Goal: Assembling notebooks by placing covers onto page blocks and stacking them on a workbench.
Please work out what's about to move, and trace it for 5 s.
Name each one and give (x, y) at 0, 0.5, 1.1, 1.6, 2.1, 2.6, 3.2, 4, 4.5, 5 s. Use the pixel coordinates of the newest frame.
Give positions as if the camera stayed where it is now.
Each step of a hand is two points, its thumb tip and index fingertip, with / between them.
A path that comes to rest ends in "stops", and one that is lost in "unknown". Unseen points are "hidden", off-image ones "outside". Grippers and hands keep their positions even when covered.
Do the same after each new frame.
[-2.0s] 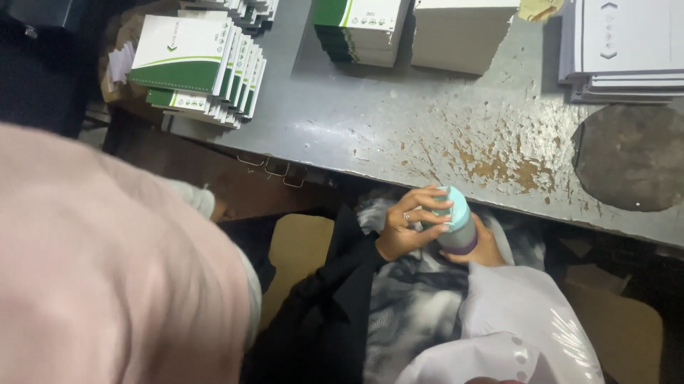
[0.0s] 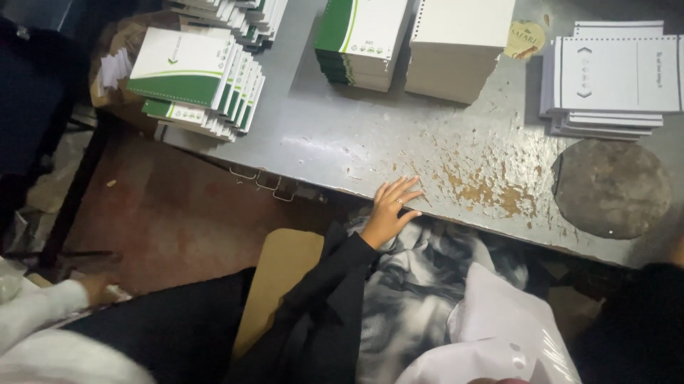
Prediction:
green and white front cover: (363, 26) (363, 26) (363, 26) (356, 33) (327, 141) (337, 147) (340, 144) (349, 139) stops
plain white back cover: (462, 21) (462, 21) (462, 21) (462, 21) (433, 51) (429, 54) (432, 181) (473, 188) (465, 188) (459, 180)
white printed page block: (622, 75) (622, 75) (622, 75) (622, 75) (622, 75) (622, 75) (622, 75) (622, 75) (602, 105) (524, 177)
left hand: (421, 214)/(422, 193) (409, 189)/(414, 178) (327, 50)/(318, 31) (324, 69)/(334, 50) (325, 173)/(324, 171) (332, 176)/(334, 179) (327, 175)/(333, 179) (437, 203)/(448, 179) (436, 209)/(440, 188) (422, 167)/(468, 197)

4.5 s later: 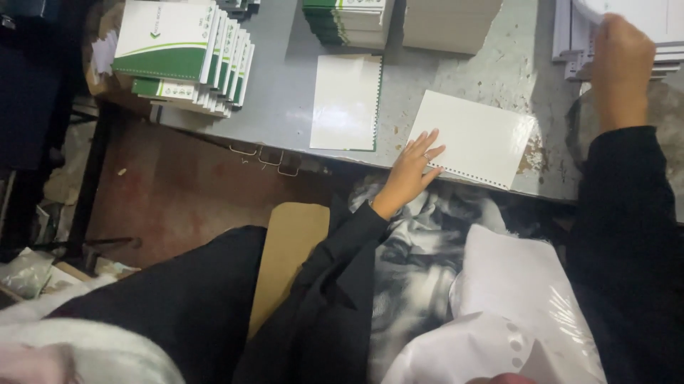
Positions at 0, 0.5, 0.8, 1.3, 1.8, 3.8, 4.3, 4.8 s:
plain white back cover: (470, 139) (459, 121) stops
white printed page block: (631, 19) (528, 118) (472, 171) (471, 156) (466, 155) (373, 190) (484, 117) (505, 127)
left hand: (443, 170)/(446, 147) (426, 125)/(476, 154) (423, 165)/(431, 157) (401, 152)/(418, 148) (413, 154)/(415, 135) (452, 158)/(450, 146) (451, 162)/(429, 115) (435, 137)/(435, 118)

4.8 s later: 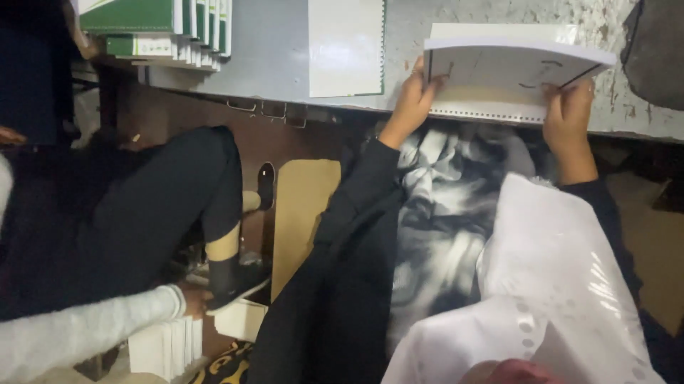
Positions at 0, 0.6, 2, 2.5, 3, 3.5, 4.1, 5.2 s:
white printed page block: (508, 77) (508, 99) (501, 79) (496, 80) (491, 83) (486, 83) (486, 83) (460, 97)
left hand: (440, 80)/(441, 56) (435, 82)/(439, 62) (440, 88)/(429, 70) (438, 90)/(427, 71) (437, 89)/(428, 82) (438, 89)/(426, 69) (434, 85)/(426, 69) (358, 82)/(298, 58)
right hand: (556, 93)/(563, 73) (551, 91)/(557, 77) (549, 98)/(563, 86) (544, 102)/(563, 91) (545, 100)/(559, 93) (545, 101)/(557, 98) (545, 99)/(556, 100) (563, 93)/(564, 76)

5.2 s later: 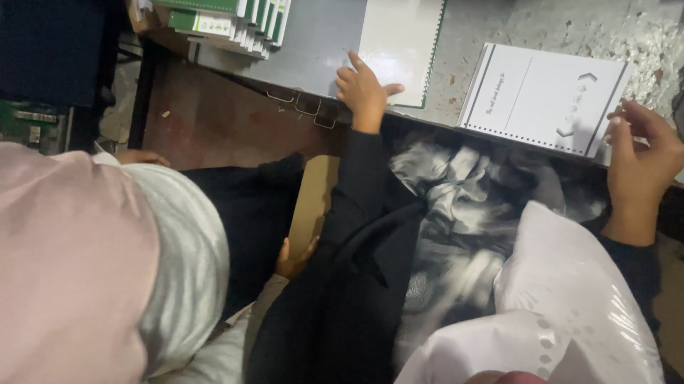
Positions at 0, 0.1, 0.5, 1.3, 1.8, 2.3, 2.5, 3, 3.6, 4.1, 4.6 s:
green and white front cover: (400, 49) (400, 52) (379, 79) (515, 105) (500, 135) (532, 95) (577, 87) (615, 88) (565, 152) (565, 98) (558, 94)
left hand: (403, 85)/(348, 54) (399, 87)/(349, 56) (360, 117)/(322, 96) (407, 112)/(414, 113) (430, 120)/(438, 116) (468, 136)/(467, 118) (468, 145)/(468, 102) (505, 182)/(493, 114) (494, 102)/(505, 93) (491, 81)/(487, 65) (496, 83)/(479, 68)
right hand: (619, 122)/(622, 104) (618, 123)/(620, 107) (599, 130)/(599, 116) (560, 134)/(566, 105) (554, 145)/(552, 123) (536, 152)/(548, 115) (576, 148)/(601, 112) (627, 150)/(654, 108) (624, 168)/(627, 134) (616, 125)/(644, 99) (603, 114)/(635, 100)

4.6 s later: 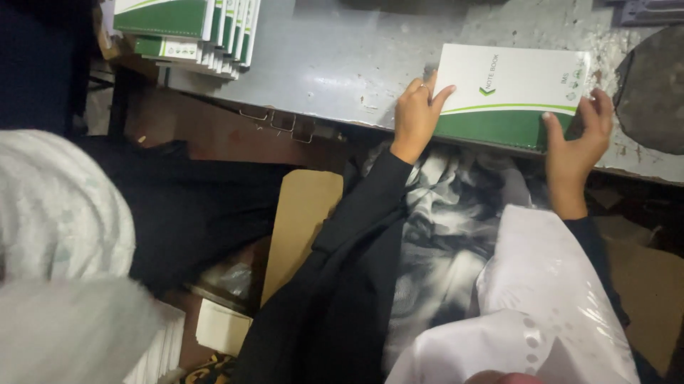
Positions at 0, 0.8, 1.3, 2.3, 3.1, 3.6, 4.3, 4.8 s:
green and white front cover: (509, 97) (505, 101) (504, 105) (503, 104) (503, 104) (497, 105) (497, 105) (491, 125)
left hand: (451, 90)/(435, 77) (453, 94)/(435, 76) (453, 95)/(437, 80) (452, 93)/(434, 85) (449, 93)/(430, 76) (392, 137)/(396, 130) (418, 154)/(408, 128) (412, 149)/(418, 146)
right hand: (550, 112)/(575, 98) (544, 116)/(569, 95) (543, 118)/(566, 99) (542, 117)/(564, 101) (556, 117)/(589, 96) (585, 165)/(589, 154) (548, 178)/(572, 159) (557, 174)/(570, 174)

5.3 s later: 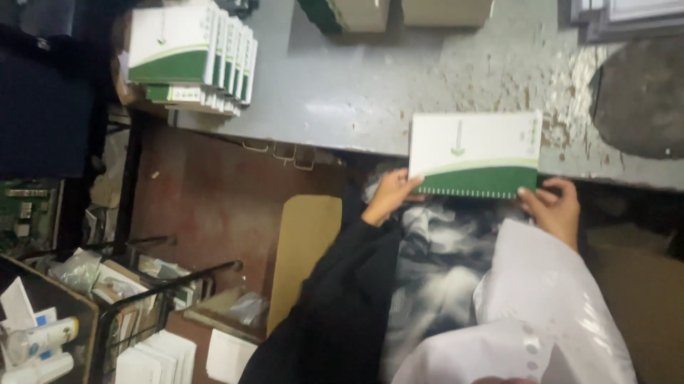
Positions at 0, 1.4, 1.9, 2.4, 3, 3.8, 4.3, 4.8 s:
green and white front cover: (474, 155) (418, 141) (337, 147) (422, 89) (457, 110) (416, 113) (198, 86) (173, 79)
white printed page block: hidden hidden hidden (414, 65) (456, 98) (415, 84) hidden hidden
left hand: (423, 176)/(426, 173) (357, 144)/(362, 127) (282, 154)/(291, 147) (355, 112)/(353, 102) (391, 125)/(387, 108) (358, 114)/(359, 96) (137, 171)/(138, 164) (152, 148)/(154, 142)
right hand: (524, 188)/(546, 182) (489, 134)/(468, 131) (347, 135)/(342, 131) (465, 101)/(464, 83) (515, 122)/(509, 129) (453, 113)/(444, 101) (225, 93)/(222, 90) (161, 70)/(162, 68)

